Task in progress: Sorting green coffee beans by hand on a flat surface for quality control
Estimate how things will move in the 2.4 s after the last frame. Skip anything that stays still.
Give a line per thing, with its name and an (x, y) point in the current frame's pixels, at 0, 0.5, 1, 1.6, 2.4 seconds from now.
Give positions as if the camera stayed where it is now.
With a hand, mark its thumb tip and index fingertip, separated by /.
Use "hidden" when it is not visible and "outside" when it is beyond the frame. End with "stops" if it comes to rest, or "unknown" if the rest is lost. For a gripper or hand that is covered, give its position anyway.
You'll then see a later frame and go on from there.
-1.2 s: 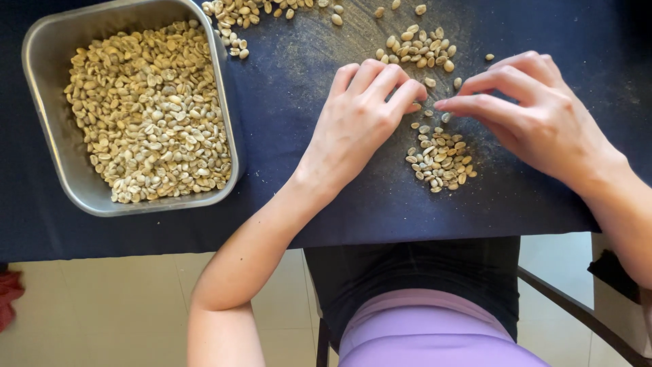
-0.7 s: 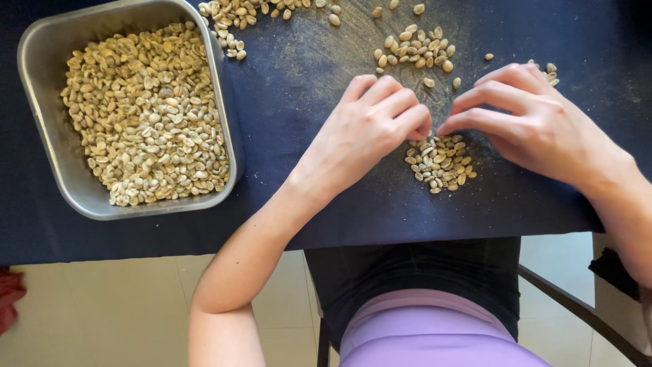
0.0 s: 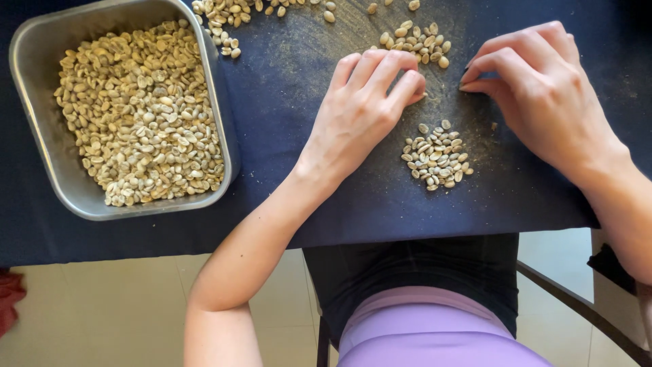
green coffee bean: (424, 95) (427, 115) (427, 112) (427, 113) (435, 128)
green coffee bean: (461, 88) (459, 111) (463, 112) (462, 113) (442, 127)
left hand: (421, 82)/(410, 89) (421, 94)/(416, 103) (416, 90)/(415, 102) (421, 98)/(418, 103) (441, 122)/(423, 115)
right hand: (466, 73)/(472, 76) (467, 103)/(471, 102) (480, 93)/(475, 100) (472, 106)/(471, 105) (449, 130)/(448, 119)

